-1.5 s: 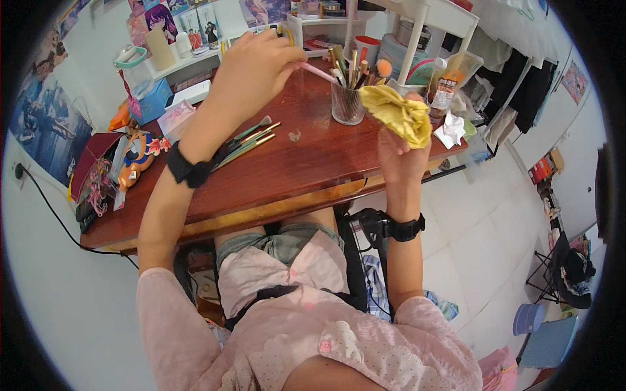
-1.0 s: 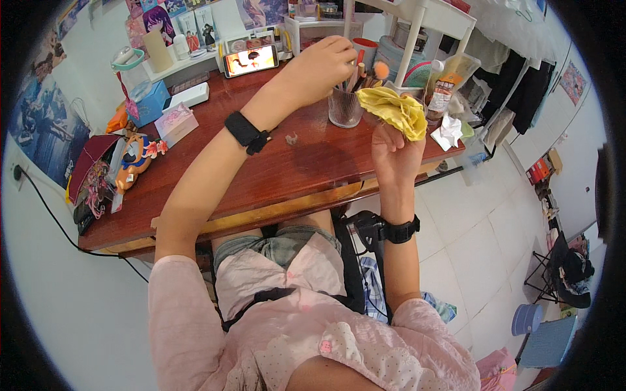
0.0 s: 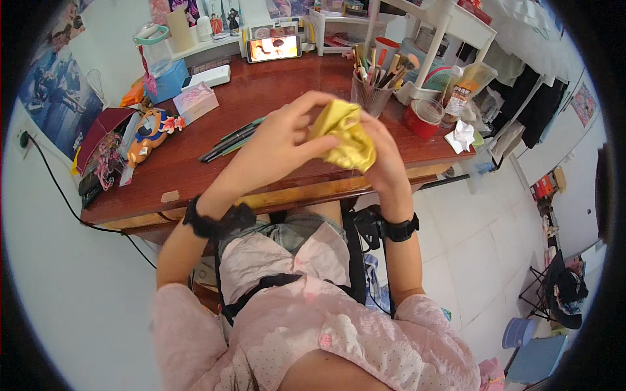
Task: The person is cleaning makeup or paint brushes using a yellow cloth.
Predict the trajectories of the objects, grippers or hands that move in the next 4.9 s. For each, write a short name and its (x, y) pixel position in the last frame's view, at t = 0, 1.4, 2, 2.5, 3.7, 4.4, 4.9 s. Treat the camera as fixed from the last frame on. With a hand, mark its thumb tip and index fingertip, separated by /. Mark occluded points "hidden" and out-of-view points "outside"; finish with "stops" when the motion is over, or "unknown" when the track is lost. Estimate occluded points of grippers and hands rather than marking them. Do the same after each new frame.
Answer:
yellow cloth: (345, 134) (276, 188) (277, 197) (301, 164) (323, 132) (317, 131) (313, 131)
olive-gold makeup brush: (262, 135) (262, 135) (262, 135) (262, 135) (262, 131) (292, 147) (285, 156)
left hand: (338, 142)/(342, 112) (253, 187)/(258, 151) (254, 202)/(265, 168) (245, 175)/(248, 136) (232, 156)/(230, 157) (260, 171)/(259, 174) (255, 171)/(251, 169)
right hand: (359, 119)/(336, 107) (288, 165)/(283, 172) (285, 171)/(284, 181) (305, 149)/(299, 144) (332, 116)/(327, 115) (343, 111)/(328, 106) (339, 122)/(333, 119)

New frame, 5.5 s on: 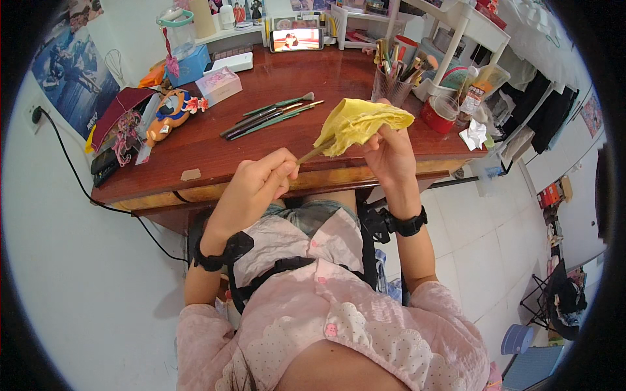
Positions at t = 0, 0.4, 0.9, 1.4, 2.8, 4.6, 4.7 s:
yellow cloth: (360, 123) (351, 119) (356, 131) (352, 140) (351, 130) (341, 133) (341, 133)
olive-gold makeup brush: (323, 148) (316, 146) (317, 165) hidden (312, 161) (373, 102) (373, 101)
left hand: (288, 159)/(288, 176) (292, 160)/(288, 164) (302, 171)/(305, 187) (297, 169)/(302, 174) (301, 159)/(307, 161) (305, 167)/(308, 175) (306, 168)/(310, 179)
right hand: (379, 117)/(373, 107) (373, 112)/(369, 105) (372, 122)/(364, 111) (362, 127)/(354, 117) (368, 119)/(357, 110) (357, 116)/(344, 112) (356, 117)/(343, 113)

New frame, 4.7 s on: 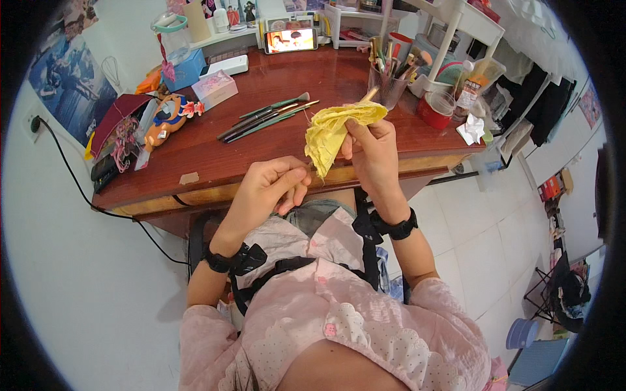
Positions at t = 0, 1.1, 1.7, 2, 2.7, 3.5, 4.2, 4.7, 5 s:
yellow cloth: (335, 132) (321, 131) (321, 124) (327, 124) (328, 126) (294, 146) (287, 170) (291, 174) (292, 178)
olive-gold makeup brush: (366, 99) (358, 98) (357, 99) (360, 100) (358, 96) (323, 122) (300, 144) (282, 154) (276, 152)
left hand: (302, 168)/(307, 179) (299, 165)/(305, 184) (294, 159)/(301, 174) (294, 160)/(299, 174) (301, 163)/(302, 184) (298, 166)/(284, 138) (277, 157)/(273, 134) (276, 156)/(275, 144) (270, 155)/(270, 144)
right hand: (349, 116)/(337, 112) (338, 122)/(326, 107) (342, 113)/(330, 115) (344, 111)/(333, 111) (340, 113)/(327, 104) (309, 143)/(310, 135) (302, 157)/(302, 147) (296, 164)/(299, 147) (298, 165)/(300, 152)

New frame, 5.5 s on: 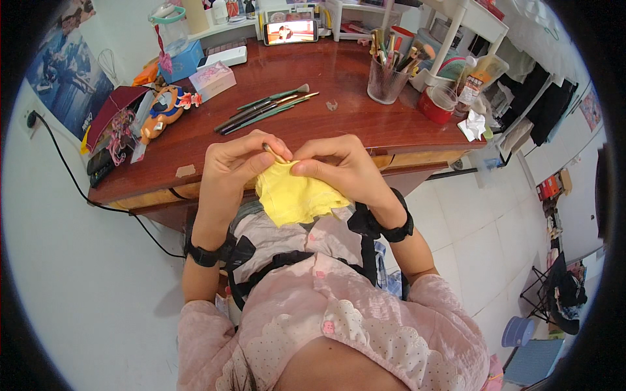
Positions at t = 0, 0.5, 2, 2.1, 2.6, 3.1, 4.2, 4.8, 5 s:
yellow cloth: (295, 194) (288, 184) (289, 190) (288, 186) (289, 190) (291, 187) (286, 183) (287, 182) (288, 179)
olive-gold makeup brush: (277, 156) (279, 149) (275, 150) (276, 149) (271, 149) (267, 144) (254, 140) (256, 134) (255, 130)
left hand: (275, 155)/(280, 153) (277, 148)/(279, 139) (270, 146)/(275, 135) (274, 146)/(277, 134) (260, 144)/(267, 125) (259, 140)/(262, 126) (261, 139)/(260, 126) (255, 132)/(256, 109) (265, 138)/(265, 125)
right hand: (295, 166)/(291, 165) (287, 164)/(283, 153) (288, 165)/(283, 162) (288, 164)/(283, 161) (288, 166)/(282, 167) (291, 162)/(287, 162) (286, 163)/(284, 159) (289, 159)/(287, 153) (289, 158)/(289, 153)

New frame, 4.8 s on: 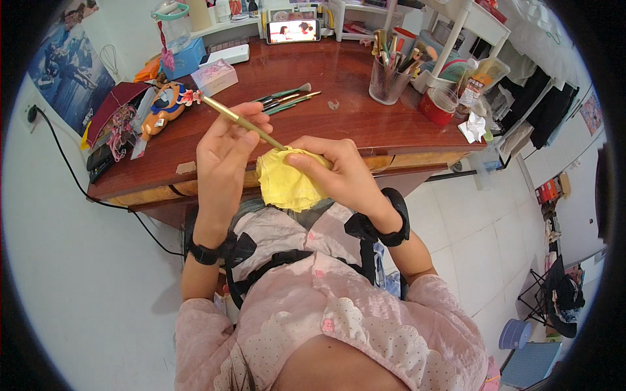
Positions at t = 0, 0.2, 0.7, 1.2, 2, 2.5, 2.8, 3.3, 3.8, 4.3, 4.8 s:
yellow cloth: (289, 180) (290, 177) (293, 177) (291, 175) (292, 174) (297, 177) (295, 176) (300, 176) (300, 165) (306, 177) (303, 179)
olive-gold makeup brush: (258, 131) (257, 127) (252, 130) (251, 126) (241, 129) (241, 130) (237, 131) (240, 131) (249, 125) (251, 126) (259, 125)
left hand: (257, 129)/(258, 106) (267, 135)/(267, 123) (258, 134)/(260, 117) (271, 138)/(271, 127) (262, 134)/(258, 123) (259, 136)/(258, 124) (259, 137)/(254, 129) (260, 136)/(259, 128) (260, 127)/(257, 117) (257, 129)/(258, 120) (260, 126)/(264, 119)
right hand: (291, 157)/(288, 152) (291, 156)/(290, 151) (295, 156)/(292, 148) (293, 156)/(292, 148) (295, 155)/(295, 149) (298, 150)/(296, 151) (296, 154)/(295, 149) (298, 154)/(300, 149) (300, 147)/(295, 133) (303, 162)/(292, 146) (300, 161)/(287, 150)

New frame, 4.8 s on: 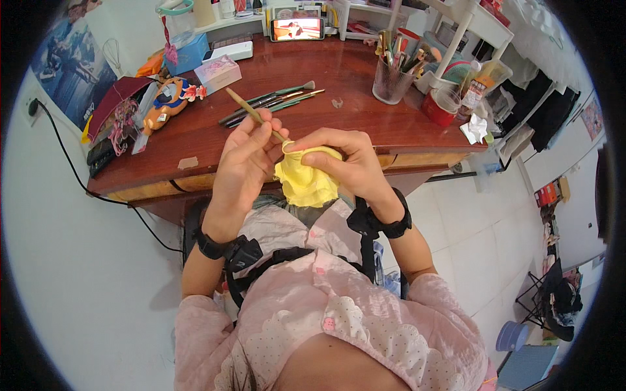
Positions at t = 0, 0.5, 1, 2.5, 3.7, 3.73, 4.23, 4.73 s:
yellow cloth: (307, 176) (312, 178) (315, 187) (311, 181) (314, 153) (314, 153) (321, 179) (346, 167)
olive-gold makeup brush: (264, 121) (267, 122) (274, 123) (271, 122) (252, 127) (253, 126) (273, 128) (288, 70)
left hand: (265, 122)/(269, 116) (268, 123)/(272, 116) (282, 130)/(287, 124) (279, 123)/(283, 119) (268, 119)/(262, 123) (268, 119)/(262, 123) (278, 121)/(277, 125) (312, 82)/(305, 81)
right hand: (305, 158)/(292, 146) (310, 166)/(300, 152) (310, 184)/(297, 173) (308, 172)/(299, 160) (311, 151)/(309, 135) (311, 150)/(309, 135) (316, 169)/(308, 154) (340, 158)/(333, 145)

